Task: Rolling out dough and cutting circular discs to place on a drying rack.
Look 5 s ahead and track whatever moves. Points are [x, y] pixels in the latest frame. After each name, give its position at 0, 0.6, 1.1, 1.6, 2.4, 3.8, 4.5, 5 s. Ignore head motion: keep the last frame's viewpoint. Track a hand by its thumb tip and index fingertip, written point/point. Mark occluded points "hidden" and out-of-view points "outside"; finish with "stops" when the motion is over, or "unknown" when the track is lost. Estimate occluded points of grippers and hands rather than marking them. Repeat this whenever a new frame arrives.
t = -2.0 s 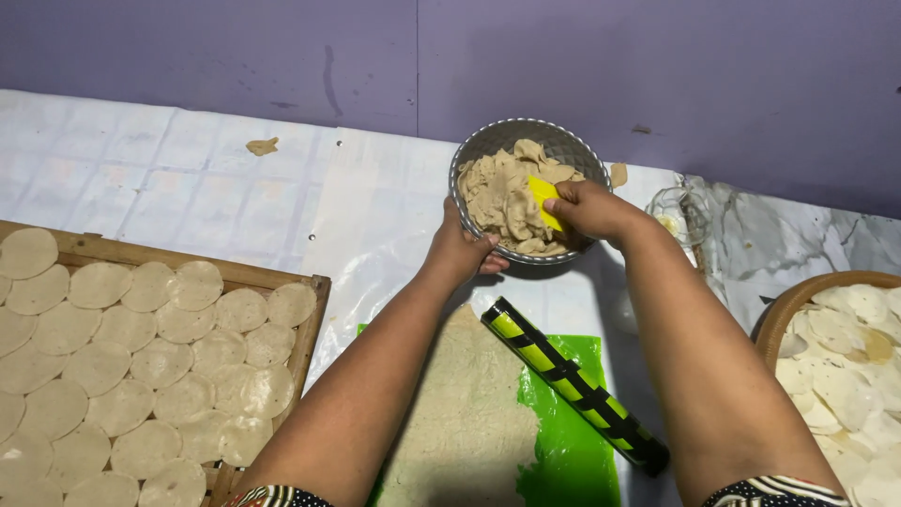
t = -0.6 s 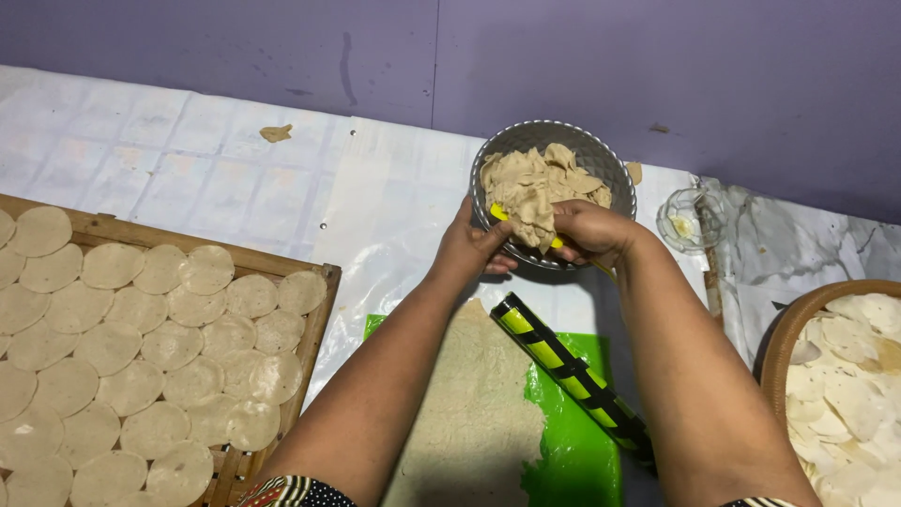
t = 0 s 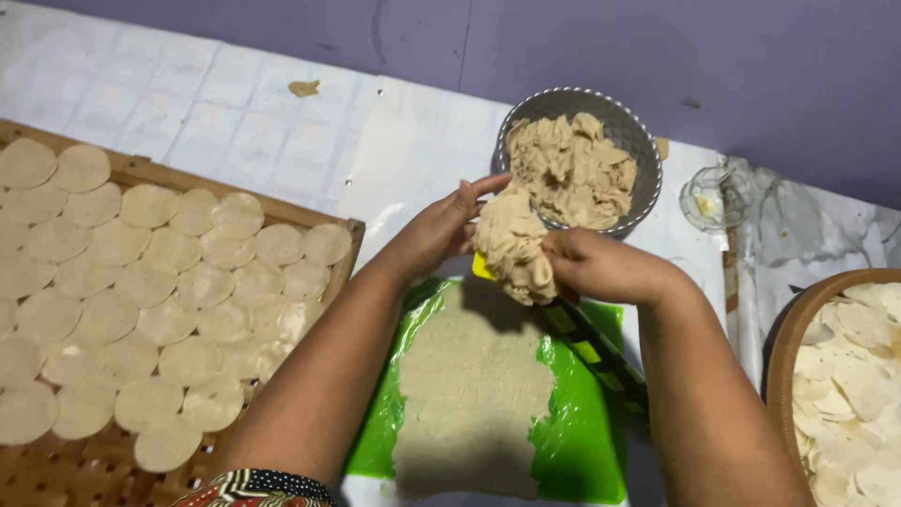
yellow plastic spatula: [487, 266] [469, 349] [621, 455] stops
green and black striped rolling pin: [591, 346] [591, 346] [591, 346] [616, 364] [479, 351] [478, 447] [475, 397] [457, 440]
lump of dough: [514, 245] [428, 351] [428, 395] [428, 441] stops
left hand: [464, 187]/[498, 178] [435, 363]/[412, 311] [488, 351]/[461, 304] [374, 353]/[373, 292] [427, 287]/[419, 246] [407, 379]/[402, 326] [409, 304]/[396, 260] [393, 375]/[391, 327]
right hand: [551, 269]/[543, 284] [478, 420]/[485, 400] outside/[642, 474] [601, 374]/[613, 324] [473, 319]/[487, 285] [501, 399]/[522, 358] [497, 327]/[514, 290] [480, 392]/[496, 351]

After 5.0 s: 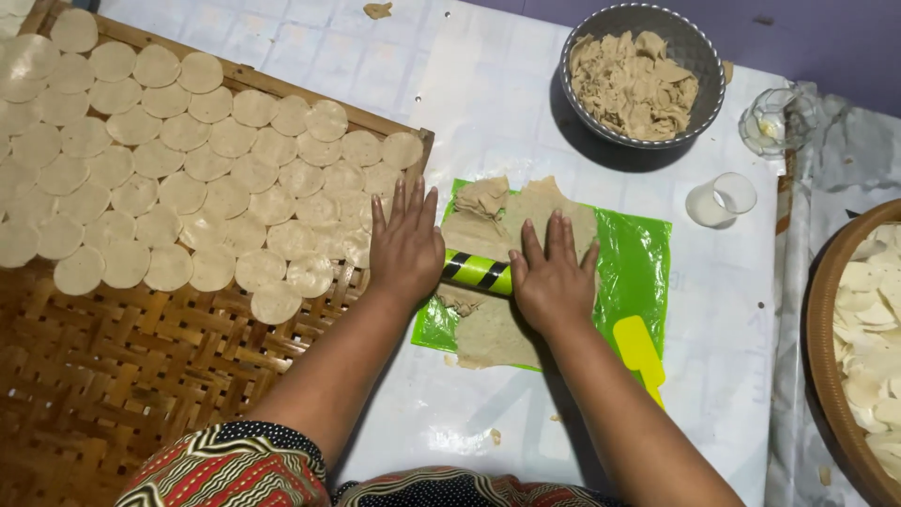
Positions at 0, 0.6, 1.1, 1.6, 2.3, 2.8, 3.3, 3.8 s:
green and black striped rolling pin: [490, 276] [489, 303] [467, 347] [479, 330] [504, 210] [501, 236] [512, 185] [506, 229]
left hand: [435, 226]/[434, 189] [439, 240]/[434, 198] [421, 332]/[417, 290] [417, 343]/[423, 300] [473, 141]/[460, 111] [462, 185]/[449, 154] [479, 137]/[470, 110] [454, 183]/[444, 150]
right hand: [512, 247]/[528, 221] [523, 249]/[540, 223] [497, 352]/[514, 308] [529, 362]/[521, 324] [524, 168]/[541, 149] [510, 261]/[514, 219] [523, 209]/[527, 173] [517, 248]/[522, 209]

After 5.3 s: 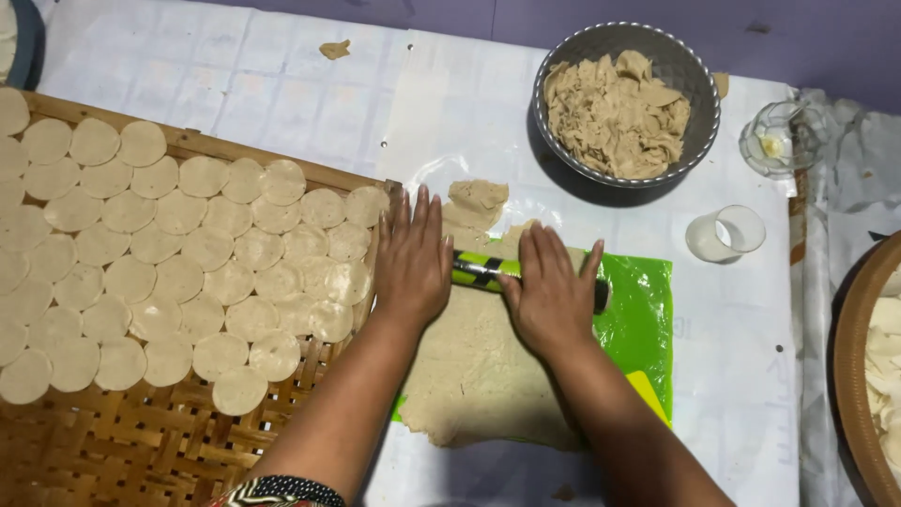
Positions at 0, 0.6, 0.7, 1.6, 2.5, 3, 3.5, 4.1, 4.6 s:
green and black striped rolling pin: [504, 276] [500, 273] [498, 265] [476, 340] [478, 457] [478, 476] [492, 413] [501, 394] [484, 409]
left hand: [450, 243]/[436, 204] [438, 233]/[422, 194] [445, 208]/[429, 172] [436, 237]/[402, 194] [429, 448]/[420, 393] [417, 491]/[425, 457] [450, 388]/[445, 347] [452, 346]/[439, 296] [436, 392]/[420, 349]
right hand: [499, 275]/[523, 239] [489, 277]/[520, 235] [495, 248]/[523, 220] [501, 331]/[515, 284] [503, 452]/[529, 397] [533, 498]/[523, 459] [520, 399]/[542, 352] [530, 352]/[554, 307] [518, 394]/[538, 351]

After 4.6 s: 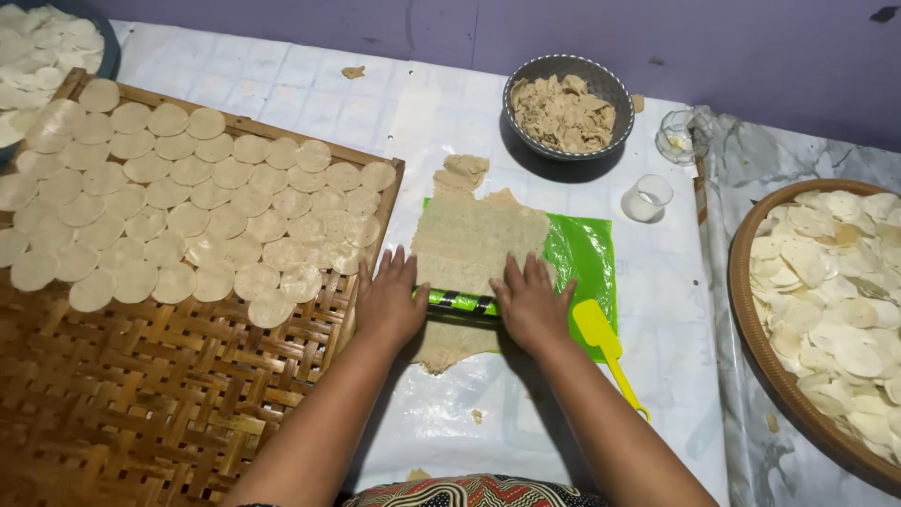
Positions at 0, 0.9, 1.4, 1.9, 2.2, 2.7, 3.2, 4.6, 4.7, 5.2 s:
yellow plastic spatula: [607, 346] [607, 346] [607, 346] [607, 346] [607, 346] [607, 346] [594, 337] [570, 365] [561, 322] [465, 213]
green and black striped rolling pin: [465, 304] [454, 368] [483, 272] [481, 233] [476, 257] [479, 288] [482, 349] [396, 259] stops
left hand: [426, 288]/[414, 261] [404, 376]/[411, 340] [437, 281]/[436, 245] [453, 204]/[444, 181] [443, 245]/[434, 229] [450, 253]/[444, 223] [428, 360]/[430, 324] [396, 324]/[385, 286] [397, 327]/[389, 287] [399, 324]/[400, 288]
right hand: [492, 283]/[507, 261] [493, 390]/[497, 343] [508, 294]/[514, 261] [496, 212]/[515, 190] [499, 253]/[515, 237] [500, 261]/[515, 237] [572, 357]/[575, 329] [581, 366]/[572, 368] [576, 334]/[568, 334] [472, 204]/[471, 213]

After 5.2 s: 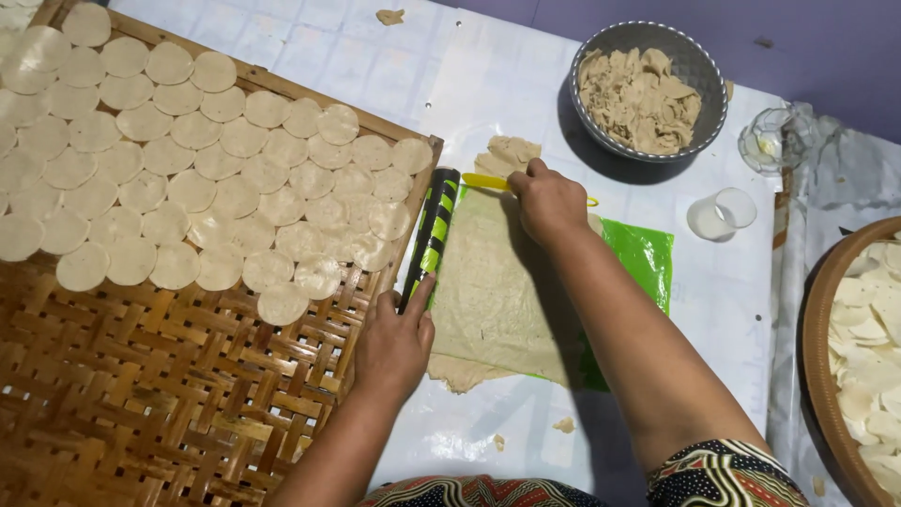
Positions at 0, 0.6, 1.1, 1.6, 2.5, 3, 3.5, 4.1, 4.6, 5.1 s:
yellow plastic spatula: [498, 184] [615, 189] [509, 140] [546, 167] [568, 309] [505, 376] [535, 384] [697, 373] [709, 420] hidden
green and black striped rolling pin: [429, 241] [431, 243] [436, 244] [436, 241] [431, 248] [437, 255] [438, 269] [433, 265] [476, 275] [615, 319]
ragged scrap of dough: [510, 155] [510, 155] [496, 173] [525, 204] [609, 301] stops
thin strip of dough: [462, 373] [462, 373] [462, 373] [462, 373] [462, 373] [455, 364] [522, 365] [590, 307] [590, 307] hidden
left hand: [426, 317]/[431, 277] [427, 319]/[430, 275] [431, 318]/[431, 275] [433, 318]/[431, 275] [423, 340]/[422, 303] [419, 342]/[423, 310] [412, 348]/[419, 315] [415, 343]/[408, 308] [448, 337]/[432, 294] [578, 341]/[602, 301]
right hand: [521, 188]/[517, 197] [621, 219]/[627, 210] [511, 166]/[526, 137] [544, 199]/[562, 178] [568, 345]/[590, 332] [513, 400]/[498, 379] [552, 412]/[546, 385] [701, 418]/[704, 399] [711, 456]/[725, 426] [668, 302]/[673, 313]

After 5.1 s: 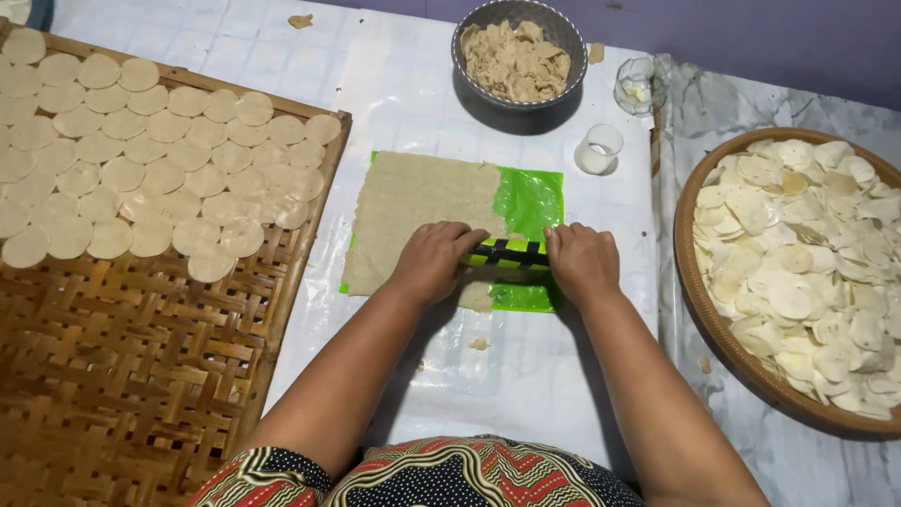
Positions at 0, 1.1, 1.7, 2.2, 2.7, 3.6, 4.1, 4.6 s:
green and black striped rolling pin: [504, 252] [503, 269] [506, 309] [509, 241] [505, 273] [513, 249] [512, 217] [503, 261]
left hand: [471, 273]/[485, 234] [475, 267]/[473, 233] [451, 314]/[456, 278] [480, 209]/[469, 186] [471, 254]/[462, 231] [469, 266]/[477, 224] [473, 228]/[477, 196] [477, 254]/[477, 215]
right hand: [546, 231]/[560, 245] [539, 265]/[559, 234] [554, 338]/[552, 301] [540, 219]/[561, 203] [542, 260]/[560, 245] [555, 281]/[551, 238] [548, 236]/[543, 208] [524, 288]/[550, 250]

